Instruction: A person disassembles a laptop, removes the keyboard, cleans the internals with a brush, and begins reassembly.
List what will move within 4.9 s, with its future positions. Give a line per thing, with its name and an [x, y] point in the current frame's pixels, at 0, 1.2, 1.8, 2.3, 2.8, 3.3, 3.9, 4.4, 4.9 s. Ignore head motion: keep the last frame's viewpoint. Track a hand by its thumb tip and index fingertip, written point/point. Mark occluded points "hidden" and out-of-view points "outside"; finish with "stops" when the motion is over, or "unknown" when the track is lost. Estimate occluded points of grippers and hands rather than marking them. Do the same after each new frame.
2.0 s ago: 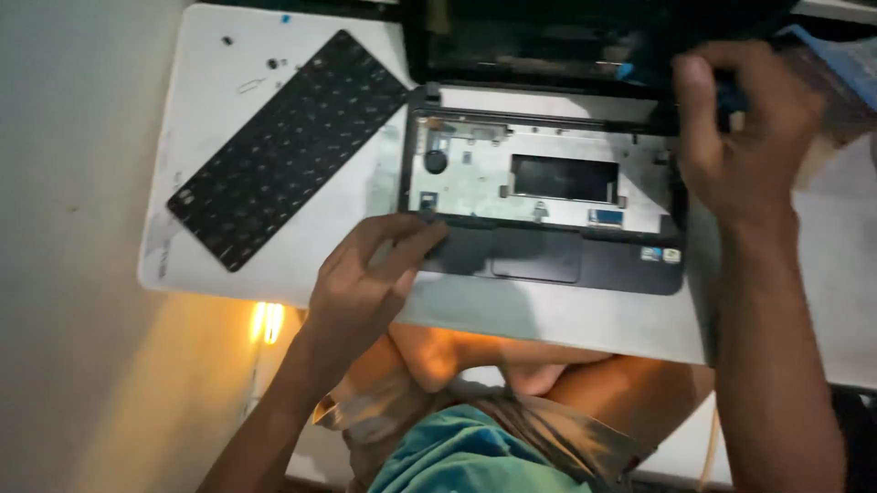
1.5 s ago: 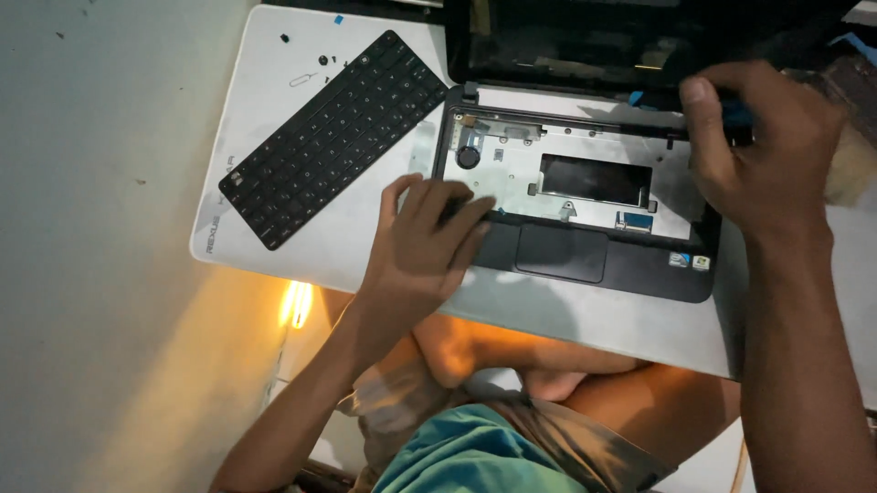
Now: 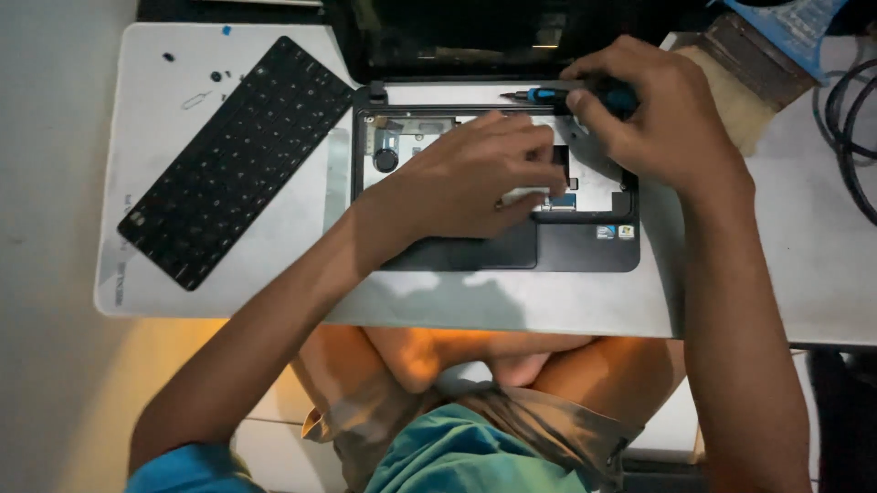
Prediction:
blue and black screwdriver: [569, 96] [566, 267] [581, 263] [585, 280] [578, 285] [590, 279] [579, 280] [577, 290] [578, 299]
left hand: [530, 191]/[546, 192] [537, 200]/[538, 190] [521, 185]/[532, 189] [504, 220]/[530, 213] [516, 230]/[519, 216] [503, 222]/[517, 221] [502, 228]/[534, 201] [499, 233]/[523, 209] [497, 238]/[523, 205]
right hand: [584, 104]/[576, 76] [554, 261]/[547, 225] [570, 275]/[571, 222] [571, 278]/[555, 225] [566, 277]/[556, 236] [565, 280]/[556, 235] [572, 284]/[547, 237] [574, 294]/[553, 240] [577, 301]/[550, 256]

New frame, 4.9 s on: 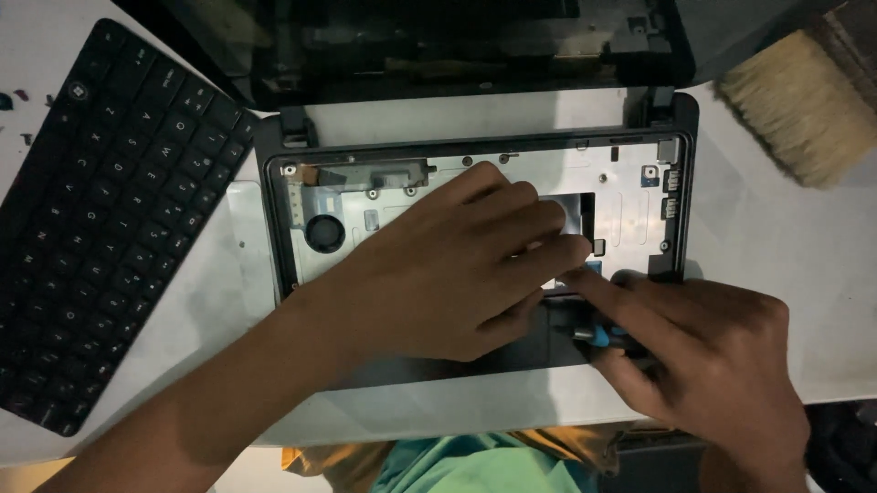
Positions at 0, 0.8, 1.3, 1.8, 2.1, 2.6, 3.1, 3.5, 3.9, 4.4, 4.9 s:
blue and black screwdriver: [619, 338] [801, 167] [770, 140] outside [651, 248] [634, 248] [619, 241] [628, 237] [640, 262] [649, 272] [708, 206]
left hand: [529, 291]/[572, 253] [537, 312]/[557, 289] [531, 283]/[567, 275] [534, 282]/[568, 260] [532, 284]/[556, 279] [527, 286]/[552, 260] [525, 270]/[543, 253] [524, 271]/[538, 255] [524, 267]/[554, 244] [525, 266]/[544, 244] [553, 281]/[568, 269]
right hand: [616, 335]/[586, 277] [823, 209]/[826, 168] [741, 153]/[780, 108] [830, 148]/[772, 159] [632, 278]/[600, 206] [615, 272]/[612, 225] [602, 260]/[624, 215] [610, 258]/[601, 215] [639, 286]/[601, 244] [667, 298]/[584, 263] [673, 224]/[656, 189]

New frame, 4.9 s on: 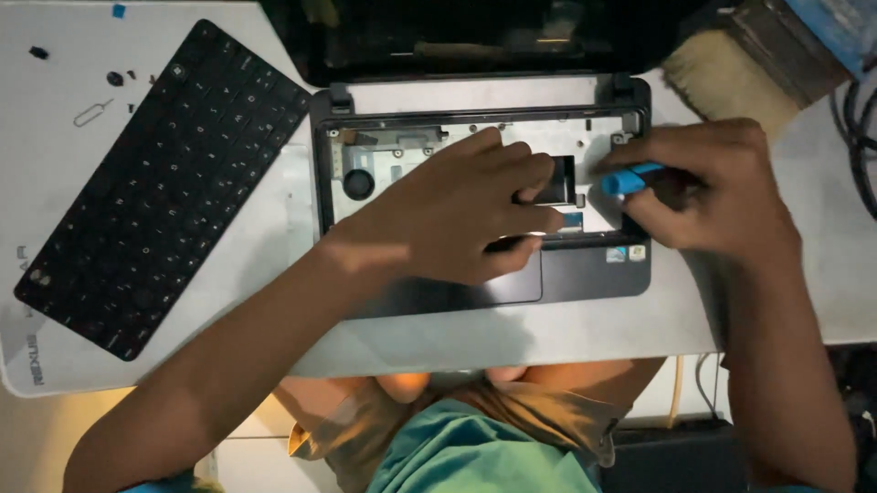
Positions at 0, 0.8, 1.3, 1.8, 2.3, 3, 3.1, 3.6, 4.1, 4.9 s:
blue and black screwdriver: [655, 175] [660, 174] [637, 182] [651, 172] [651, 180] [651, 184] [650, 186] [627, 213] [613, 216] [595, 207]
left hand: [534, 234]/[545, 224] [528, 234]/[547, 218] [531, 234]/[567, 216] [532, 227]/[575, 195] [533, 235]/[544, 221] [532, 248]/[533, 224] [535, 245]/[533, 231] [541, 243]/[542, 216] [540, 253]/[541, 221] [536, 249]/[538, 217]
right hand: [630, 195]/[613, 166] [628, 187]/[613, 154] [612, 194]/[600, 176] [625, 188]/[608, 164] [628, 191]/[616, 171] [625, 197]/[615, 170] [621, 196]/[615, 171] [610, 235]/[595, 194] [591, 227]/[588, 188] [581, 251]/[566, 153]

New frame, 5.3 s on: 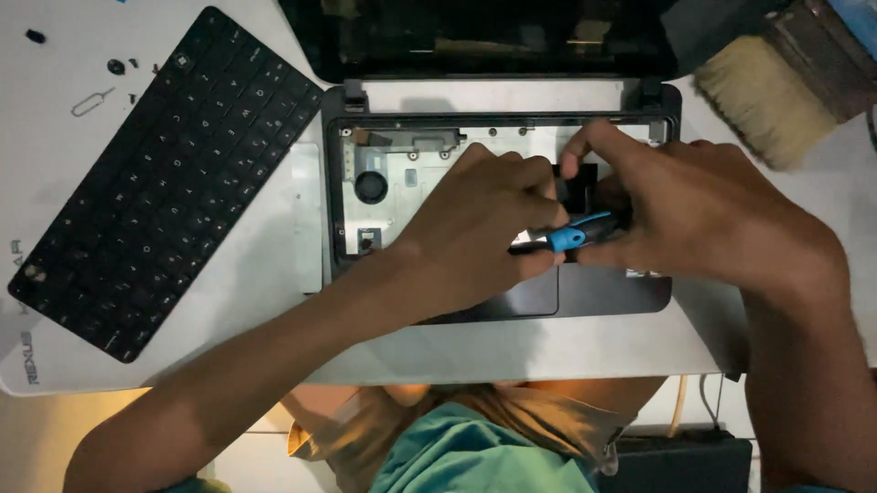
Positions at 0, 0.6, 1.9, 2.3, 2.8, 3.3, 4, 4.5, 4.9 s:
black laptop keyboard: [169, 183] [169, 183] [173, 159] [167, 163] [187, 274] [421, 279] [578, 239] [602, 159] [586, 166]
blue and black screwdriver: [606, 226] [691, 178] [711, 63] hidden hidden hidden hidden hidden [823, 208]
left hand: [551, 257]/[546, 247] [542, 232]/[567, 216] [244, 207]/[123, 109] [227, 211]/[119, 93] [123, 403]/[250, 267] [440, 311]/[373, 201] [622, 413]/[661, 336] [574, 249]/[658, 105] [556, 256]/[616, 160]
right hand: [597, 275]/[586, 167] [654, 217]/[636, 141] [671, 47]/outside [700, 31]/[718, 46] [734, 38]/[771, 44] [771, 257]/[662, 177] [726, 173]/[687, 85] [841, 78]/[720, 59] [769, 175]/[759, 169]

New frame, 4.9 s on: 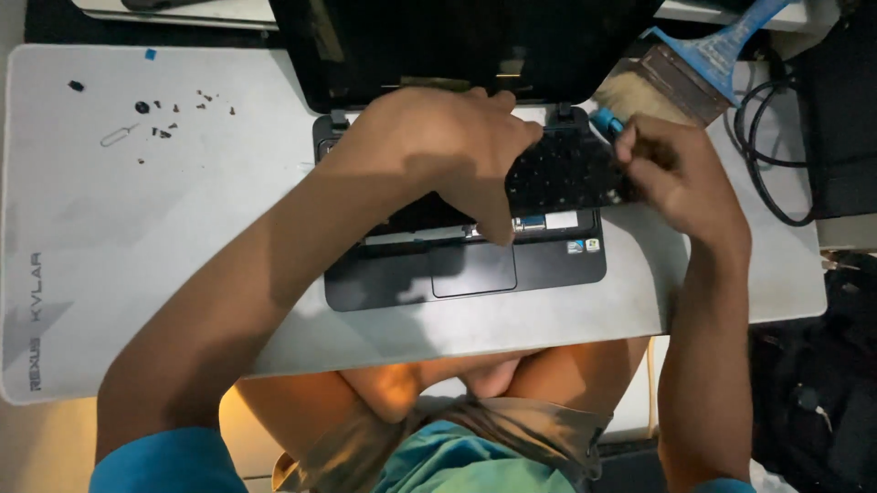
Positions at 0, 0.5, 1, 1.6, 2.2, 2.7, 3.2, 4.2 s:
black laptop keyboard: [496, 178] [490, 177] [487, 177] [467, 182] [474, 185] [481, 179] [483, 158] [474, 164]
left hand: [479, 244]/[516, 170] [482, 240]/[505, 168] [483, 240]/[501, 176] [476, 234]/[486, 160] [495, 242]/[522, 124] [482, 245]/[524, 116] [488, 217]/[527, 112] [477, 237]/[537, 119]
right hand: [633, 174]/[624, 170] [556, 264]/[551, 231] [543, 255]/[551, 221] [556, 236]/[549, 222] [559, 241]/[550, 221] [560, 230]/[551, 217] [553, 227]/[541, 209] [562, 251]/[533, 216]

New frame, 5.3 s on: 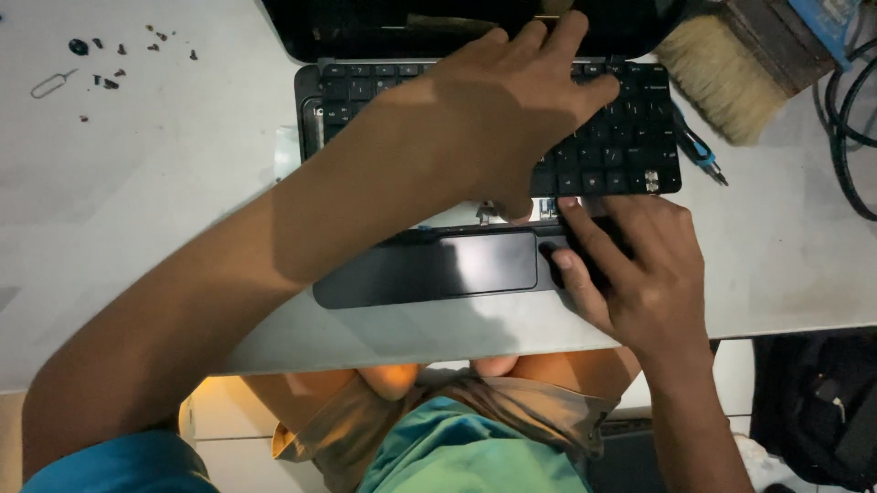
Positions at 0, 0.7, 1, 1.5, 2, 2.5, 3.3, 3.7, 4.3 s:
black laptop keyboard: [500, 134] [499, 130] [509, 127] [508, 125] [510, 126] [507, 119] [511, 111] stops
left hand: [493, 199]/[586, 88] [497, 186]/[580, 98] [549, 247]/[578, 207] [544, 251]/[543, 209] [542, 236]/[546, 213] [557, 207]/[555, 201] [572, 202]/[559, 193] [566, 203]/[553, 197] [568, 197]/[557, 188]
right hand: [557, 248]/[565, 205] [564, 235]/[569, 209] [569, 241]/[582, 208] [582, 231]/[581, 206] [580, 234]/[579, 208] [582, 231]/[584, 211] [586, 223]/[588, 204] [590, 223]/[590, 204] [584, 237]/[585, 205]

